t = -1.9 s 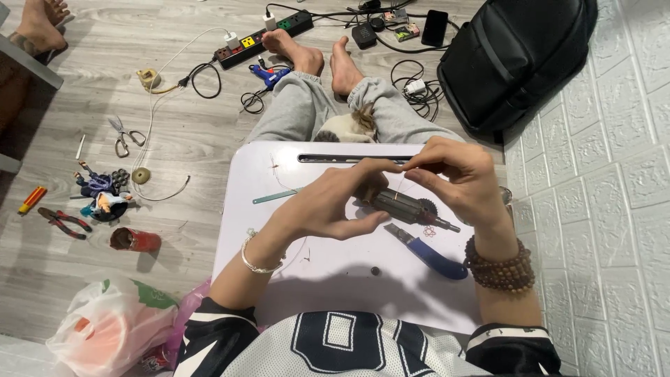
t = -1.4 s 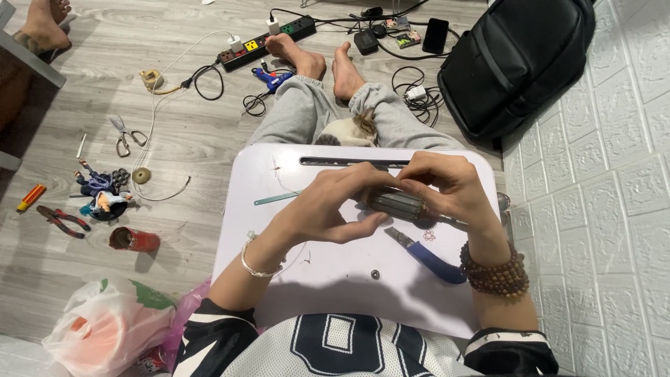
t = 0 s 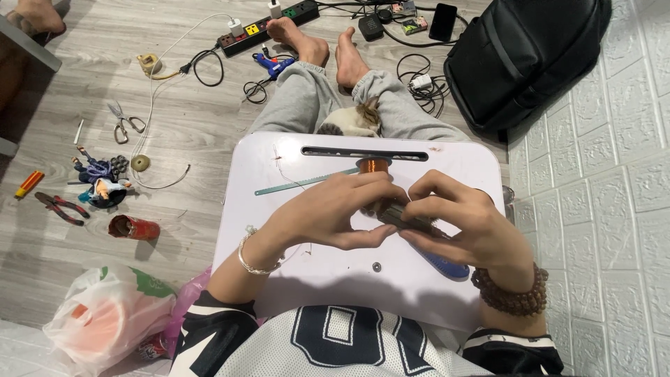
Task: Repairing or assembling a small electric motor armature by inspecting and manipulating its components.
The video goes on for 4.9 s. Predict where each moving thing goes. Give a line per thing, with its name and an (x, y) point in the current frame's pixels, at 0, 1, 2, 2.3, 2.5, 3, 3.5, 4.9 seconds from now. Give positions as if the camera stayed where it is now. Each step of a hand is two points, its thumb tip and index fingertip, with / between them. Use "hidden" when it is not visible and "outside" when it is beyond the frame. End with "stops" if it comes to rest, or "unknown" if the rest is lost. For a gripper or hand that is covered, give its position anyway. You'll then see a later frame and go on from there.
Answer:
metal motor armature: (403, 217) (400, 209) (385, 155) (387, 151) (386, 149) (385, 167) (367, 189) (376, 192)
left hand: (393, 229)/(406, 199) (388, 218)/(403, 187) (376, 167)/(378, 132) (379, 163)/(381, 131) (380, 162)/(381, 131) (380, 180)/(380, 154) (358, 194)/(356, 180) (366, 195)/(370, 183)
right hand: (405, 228)/(396, 216) (408, 221)/(402, 205) (390, 184)/(382, 184) (393, 177)/(390, 180) (399, 174)/(393, 174) (397, 180)/(390, 178) (391, 195)/(384, 191) (386, 181)/(382, 180)

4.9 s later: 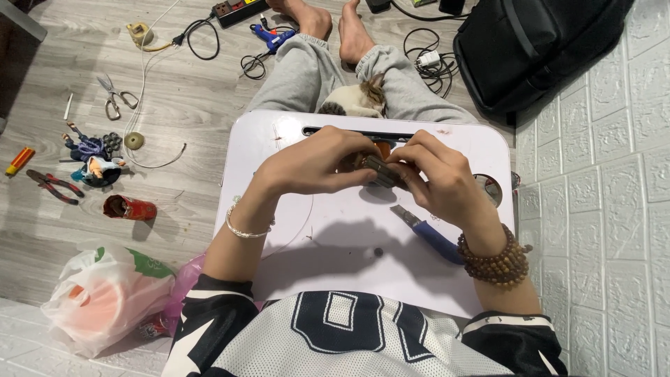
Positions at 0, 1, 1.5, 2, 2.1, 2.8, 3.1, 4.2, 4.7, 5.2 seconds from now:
metal motor armature: (382, 171) (383, 142) (380, 161) (392, 171) (395, 167) (387, 112) (374, 116) (308, 190) (276, 187) (266, 185)
blue spool of copper wire: (378, 157) (378, 157) (378, 157) (378, 157) (378, 157) (378, 157) (378, 157) (378, 157) (299, 163) (337, 164)
left hand: (372, 174)/(376, 161) (376, 146)/(380, 134) (381, 166)/(379, 151) (378, 173)/(389, 157) (383, 171)/(394, 153) (382, 124)/(383, 95) (369, 128)/(369, 102) (298, 195)/(310, 167) (268, 195)/(282, 172) (247, 192)/(266, 167)
right hand: (393, 160)/(389, 158) (388, 163)/(385, 164) (393, 156)/(392, 158) (397, 146)/(396, 145) (396, 142)/(395, 142) (391, 137)/(384, 140) (385, 146)/(374, 145) (328, 193)/(322, 197) (316, 192)/(295, 160) (334, 181)/(340, 143)

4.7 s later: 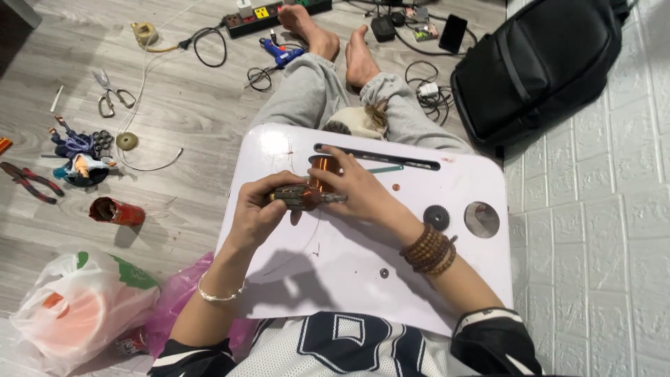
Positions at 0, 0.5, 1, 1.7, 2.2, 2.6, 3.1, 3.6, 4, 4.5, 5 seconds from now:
metal motor armature: (296, 196) (290, 193) (404, 152) (518, 162) (467, 132) (389, 106) (390, 112) (345, 92) (340, 92) (360, 110) (407, 144)
blue spool of copper wire: (323, 174) (359, 178) (421, 164) (472, 183) (477, 171) (474, 171) (479, 161) (485, 171) (488, 173) (525, 182) (525, 182)
left hand: (288, 204)/(302, 181) (271, 199)/(290, 175) (387, 154)/(408, 134) (506, 158)/(524, 143) (456, 131)/(476, 110) (372, 107)/(387, 88) (373, 119)/(388, 95) (323, 102)/(338, 72) (321, 104)/(334, 72) (351, 120)/(359, 83) (401, 156)/(411, 119)
right hand: (326, 203)/(308, 170) (348, 194)/(355, 158) (409, 165)/(423, 141) (475, 173)/(475, 174) (470, 185)/(510, 144) (467, 183)/(477, 149) (459, 163)/(483, 137) (503, 186)/(484, 171) (481, 183)/(486, 172) (485, 160)/(485, 140) (417, 159)/(427, 127)

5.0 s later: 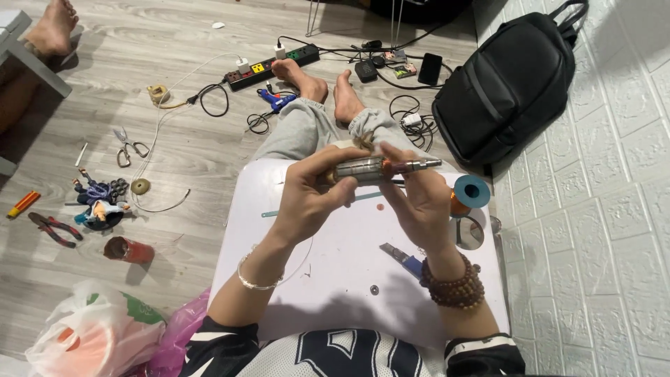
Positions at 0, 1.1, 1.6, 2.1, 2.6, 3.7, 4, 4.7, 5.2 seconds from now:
metal motor armature: (364, 170) (380, 201) (377, 204) (385, 208) (363, 173) (365, 150) (363, 150) (365, 157) (368, 158)
left hand: (360, 180)/(366, 149) (381, 216)/(387, 178) (379, 221)/(385, 185) (376, 220)/(394, 188) (361, 187)/(366, 159) (360, 164)/(358, 133) (364, 164)/(357, 128) (364, 170)/(362, 136) (365, 172)/(364, 141)
right hand: (377, 182)/(380, 155) (383, 206)/(382, 195) (383, 210)/(381, 199) (380, 216)/(380, 192) (392, 198)/(378, 188) (373, 182)/(376, 164) (376, 185)/(375, 157) (368, 191)/(361, 175) (386, 182)/(395, 150)

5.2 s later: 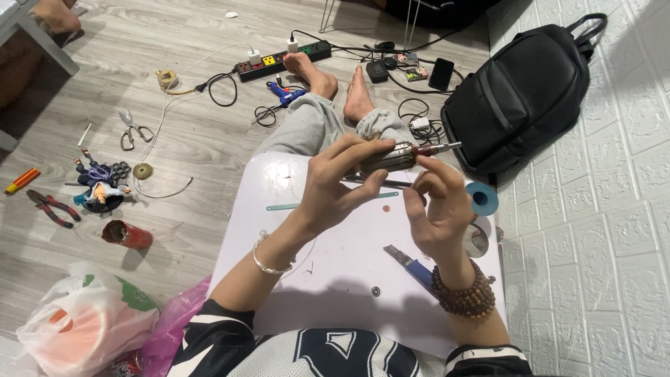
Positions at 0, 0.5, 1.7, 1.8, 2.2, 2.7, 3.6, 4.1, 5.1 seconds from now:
metal motor armature: (392, 158) (390, 161) (382, 153) (382, 153) (382, 151) (382, 189) (394, 184) (395, 164) (386, 150)
left hand: (387, 172)/(390, 141) (389, 174)/(387, 141) (376, 166)/(376, 135) (375, 164)/(374, 135) (376, 163)/(374, 133) (378, 196)/(386, 173) (387, 189)/(395, 164) (389, 172)/(397, 145) (381, 158)/(386, 132)
right hand: (407, 183)/(419, 152) (408, 182)/(406, 152) (405, 184)/(399, 174) (399, 184)/(393, 176) (395, 185)/(388, 179) (401, 191)/(393, 193) (399, 175)/(396, 172) (394, 172)/(385, 176) (395, 178)/(387, 167)

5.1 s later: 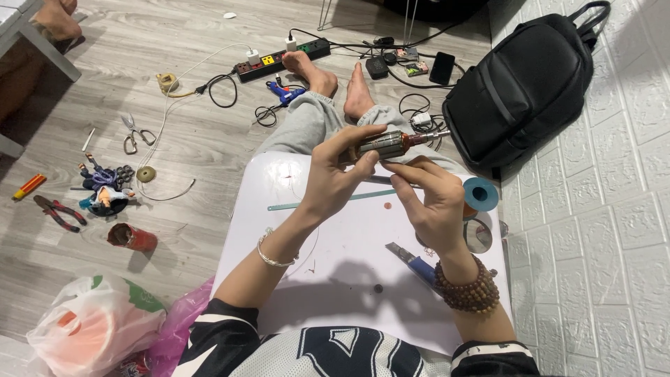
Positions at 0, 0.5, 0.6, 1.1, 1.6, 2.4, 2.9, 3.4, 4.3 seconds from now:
metal motor armature: (382, 146) (389, 156) (393, 163) (397, 186) (397, 192) (395, 192) (396, 194) (395, 193) (377, 198)
left hand: (377, 154)/(382, 127) (382, 164)/(390, 140) (389, 170)/(397, 146) (395, 196)/(399, 163) (396, 203)/(400, 174) (395, 200)/(399, 176) (399, 205)/(399, 177) (397, 202)/(401, 173) (386, 215)/(386, 170)
right hand: (392, 173)/(383, 163) (403, 184)/(394, 176) (423, 185)/(418, 177) (402, 189)/(404, 172) (398, 193)/(397, 182) (398, 196)/(396, 183) (398, 197)/(400, 181) (397, 197)/(397, 182) (382, 208)/(380, 196)

